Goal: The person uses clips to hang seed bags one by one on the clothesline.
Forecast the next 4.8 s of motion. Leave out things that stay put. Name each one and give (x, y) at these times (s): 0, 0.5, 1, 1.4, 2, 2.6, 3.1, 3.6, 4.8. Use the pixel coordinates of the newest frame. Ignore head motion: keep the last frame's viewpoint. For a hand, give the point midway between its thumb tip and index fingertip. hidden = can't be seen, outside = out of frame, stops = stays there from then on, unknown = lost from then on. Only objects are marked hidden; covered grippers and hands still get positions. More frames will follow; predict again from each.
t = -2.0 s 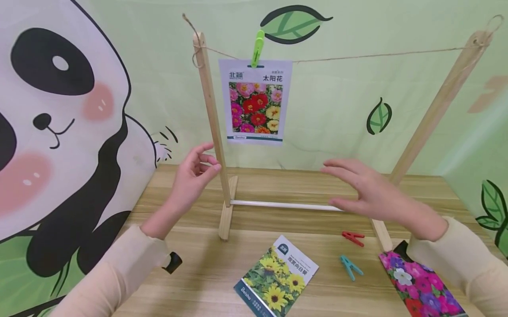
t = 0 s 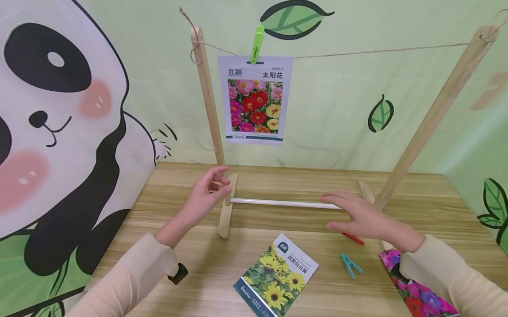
left hand: (229, 177) (228, 178) (228, 179) (230, 180) (231, 184) (233, 188) (233, 192) (234, 196) (239, 205)
right hand: (315, 209) (316, 211) (316, 213) (317, 217) (319, 219) (321, 224) (320, 228) (321, 230) (324, 239)

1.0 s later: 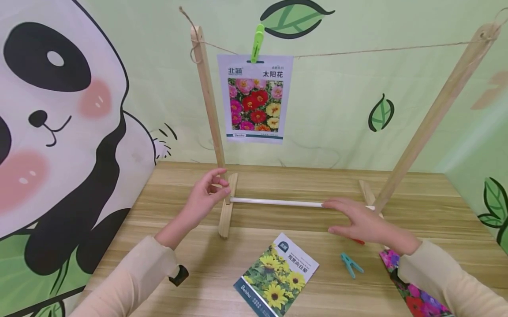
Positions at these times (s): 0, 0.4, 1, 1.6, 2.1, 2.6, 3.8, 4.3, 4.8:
left hand: (228, 179) (230, 180) (232, 183) (233, 187) (233, 191) (234, 195) (239, 204) (242, 210) (243, 214)
right hand: (316, 213) (317, 216) (319, 219) (321, 223) (320, 227) (321, 230) (325, 239) (328, 242) (331, 246)

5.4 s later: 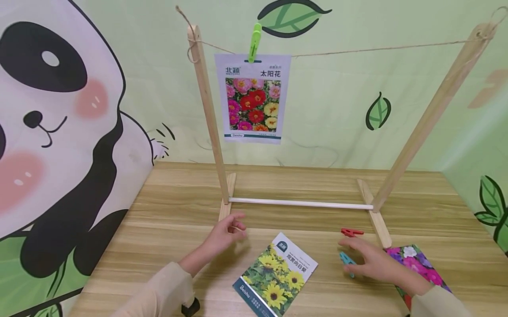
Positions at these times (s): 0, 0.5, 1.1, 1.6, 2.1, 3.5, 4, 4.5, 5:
left hand: (244, 220) (247, 225) (252, 229) (254, 233) (258, 234) (268, 238) (271, 235) stops
right hand: (330, 247) (332, 250) (335, 253) (335, 255) (336, 256) (336, 256) (339, 256) (341, 254) (343, 250)

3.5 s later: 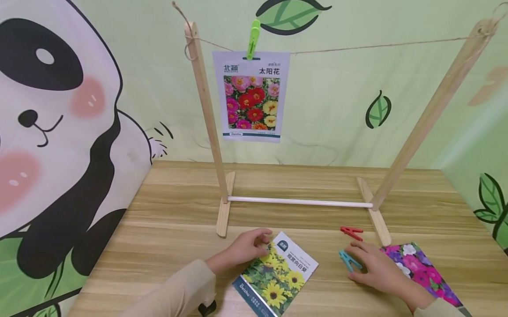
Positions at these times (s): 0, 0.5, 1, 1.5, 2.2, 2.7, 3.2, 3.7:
right hand: (335, 254) (338, 254) (341, 252) (342, 249) (342, 247) (342, 251) (343, 250) (343, 245)

